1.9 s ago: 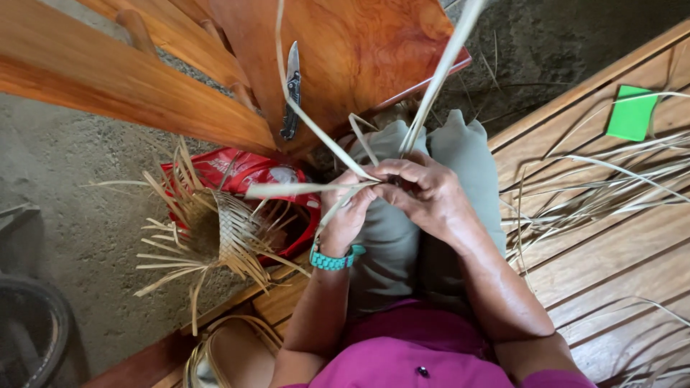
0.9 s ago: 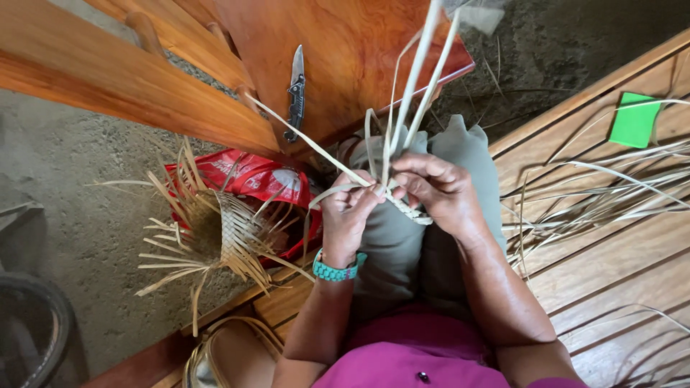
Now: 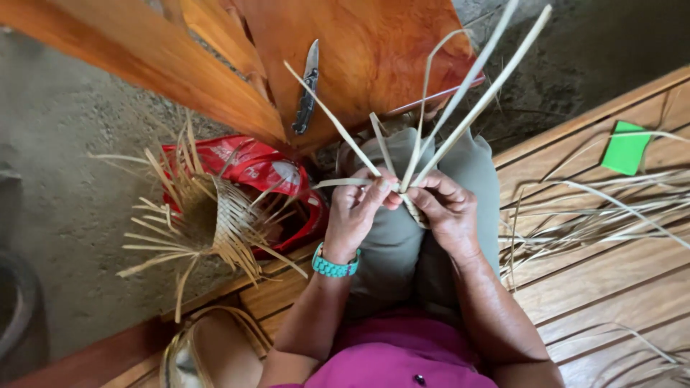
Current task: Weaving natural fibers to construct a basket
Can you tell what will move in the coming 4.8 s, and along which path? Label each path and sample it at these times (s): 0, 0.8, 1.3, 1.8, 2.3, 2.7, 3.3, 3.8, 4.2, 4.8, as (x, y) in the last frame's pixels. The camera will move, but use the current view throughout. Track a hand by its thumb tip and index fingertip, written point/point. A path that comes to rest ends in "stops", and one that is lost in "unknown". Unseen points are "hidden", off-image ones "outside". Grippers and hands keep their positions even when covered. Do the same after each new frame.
left hand: (390, 181)/(396, 179) (399, 192)/(400, 187) (394, 187)/(396, 185) (395, 189)/(394, 185) (399, 189)/(398, 186) (390, 181)/(388, 177) (392, 189)/(389, 179) (394, 188)/(396, 180) (392, 187)/(394, 179) (387, 185)/(392, 188)
right hand: (410, 188)/(413, 187) (403, 196)/(406, 189) (403, 196)/(409, 191) (408, 194)/(409, 190) (404, 191)/(402, 188) (398, 203)/(391, 193) (399, 197)/(392, 192) (404, 194)/(399, 190) (393, 201)/(390, 193) (402, 175)/(398, 175)

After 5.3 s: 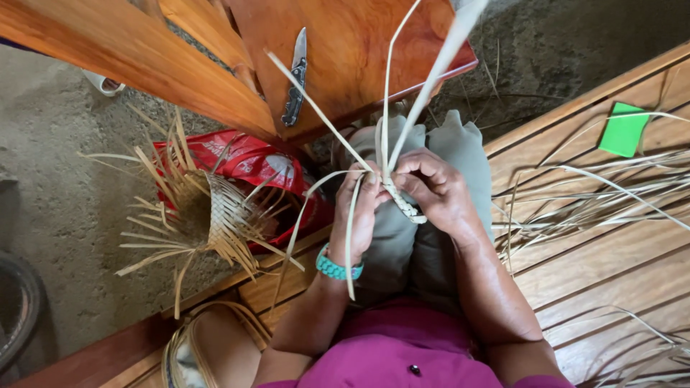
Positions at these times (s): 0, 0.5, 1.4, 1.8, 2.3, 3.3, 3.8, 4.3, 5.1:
left hand: (372, 172)/(382, 173) (380, 174)/(387, 180) (388, 176)/(396, 178) (382, 178)/(388, 176) (379, 176)/(386, 174) (373, 176)/(379, 176) (373, 178)/(379, 184) (375, 182)/(382, 183) (383, 173)/(383, 162)
right hand: (395, 178)/(396, 179) (391, 177)/(394, 176) (396, 175)/(395, 181) (432, 165)/(425, 171) (403, 177)/(400, 179) (393, 161)/(390, 170) (388, 176)/(382, 177) (391, 196)/(386, 194) (385, 191)/(392, 190)

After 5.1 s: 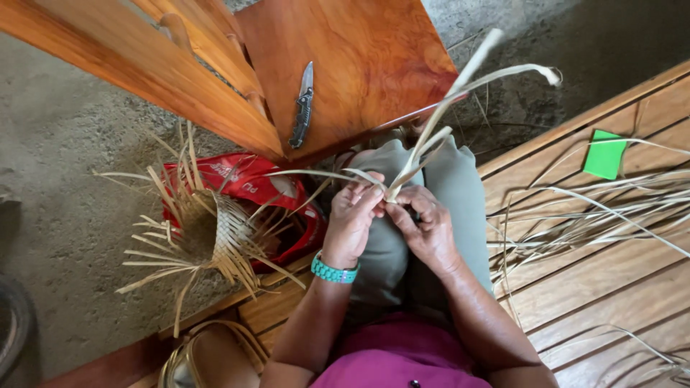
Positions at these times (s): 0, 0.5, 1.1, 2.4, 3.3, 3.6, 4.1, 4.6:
braided palm fiber piece with loose strands: (390, 196) (393, 195) (398, 187) (397, 188) (399, 190) (396, 189) (397, 183) (390, 183)
left hand: (383, 189)/(383, 179) (386, 187)/(389, 191) (395, 188)/(396, 189) (392, 187)/(391, 180) (396, 190)/(391, 182) (393, 187)/(386, 180) (389, 183)/(383, 178) (384, 183)/(383, 175)
right hand: (386, 204)/(391, 204) (386, 201)/(391, 200) (400, 193)/(408, 192) (396, 185)/(399, 184) (400, 183)/(400, 193) (399, 184)/(399, 188) (403, 180)/(403, 185) (396, 184)/(395, 185)

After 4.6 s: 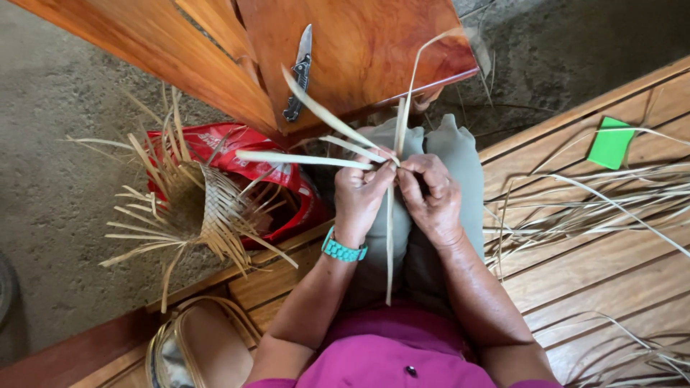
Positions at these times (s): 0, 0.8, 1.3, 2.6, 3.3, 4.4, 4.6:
braided palm fiber piece with loose strands: (396, 166) (391, 171) (391, 170) (403, 183) (415, 190) stops
left hand: (389, 166)/(388, 157) (391, 164)/(392, 160) (385, 164)/(390, 159) (391, 174)/(397, 172) (393, 174)/(400, 177) (409, 183)/(410, 177) (404, 180)/(406, 176)
right hand: (403, 168)/(402, 169) (398, 177)/(393, 169) (403, 178)/(393, 172) (398, 180)/(399, 174) (420, 176)/(419, 169) (420, 175)/(418, 173) (418, 176)/(415, 174)

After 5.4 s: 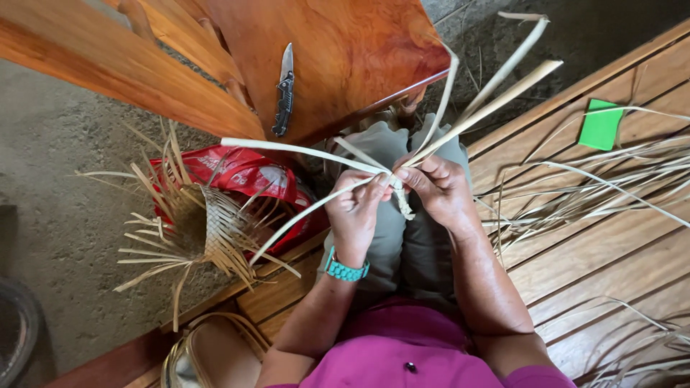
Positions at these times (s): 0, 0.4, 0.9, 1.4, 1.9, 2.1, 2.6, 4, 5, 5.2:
braided palm fiber piece with loose strands: (394, 182) (394, 186) (392, 184) (391, 186) (396, 185) (404, 182) (399, 182) (371, 176) (392, 173) (391, 171)
left hand: (384, 177)/(379, 175) (386, 176)/(384, 171) (379, 183)/(380, 180) (388, 184)/(386, 176) (389, 180)/(390, 177) (395, 179)/(400, 182) (396, 174)/(401, 180) (361, 167)/(368, 165) (386, 167)/(386, 166) (387, 167)/(386, 165)
right hand: (398, 171)/(393, 174) (396, 173)/(392, 178) (394, 174)/(394, 180) (390, 178)/(386, 180) (402, 176)/(402, 190) (407, 174)/(410, 188) (416, 159)/(405, 176) (380, 195)/(374, 192) (395, 179)/(386, 183) (396, 174)/(387, 186)

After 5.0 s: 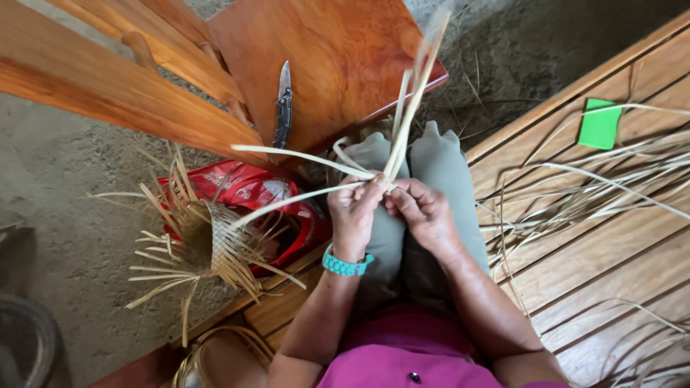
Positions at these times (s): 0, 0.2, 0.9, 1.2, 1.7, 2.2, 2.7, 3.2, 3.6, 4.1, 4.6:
braided palm fiber piece with loose strands: (387, 183) (386, 181) (388, 184) (385, 182) (383, 187) (398, 188) (402, 186) (405, 193) stops
left hand: (381, 178)/(381, 176) (382, 177)/(381, 175) (383, 182)/(382, 179) (376, 173)/(380, 181) (375, 176)/(380, 174) (390, 178)/(400, 187) (393, 177)/(401, 186) (397, 182)/(406, 189) (401, 179)/(407, 189) (402, 180)/(406, 190) (415, 200)/(413, 197)
right hand: (390, 189)/(381, 193) (391, 184)/(383, 196) (387, 191)/(384, 194) (383, 189)/(377, 199) (390, 194)/(386, 198) (406, 177)/(406, 179) (409, 184)/(409, 176) (426, 169)/(420, 175) (419, 177)/(416, 184) (412, 193)/(407, 180) (415, 176)/(413, 180)

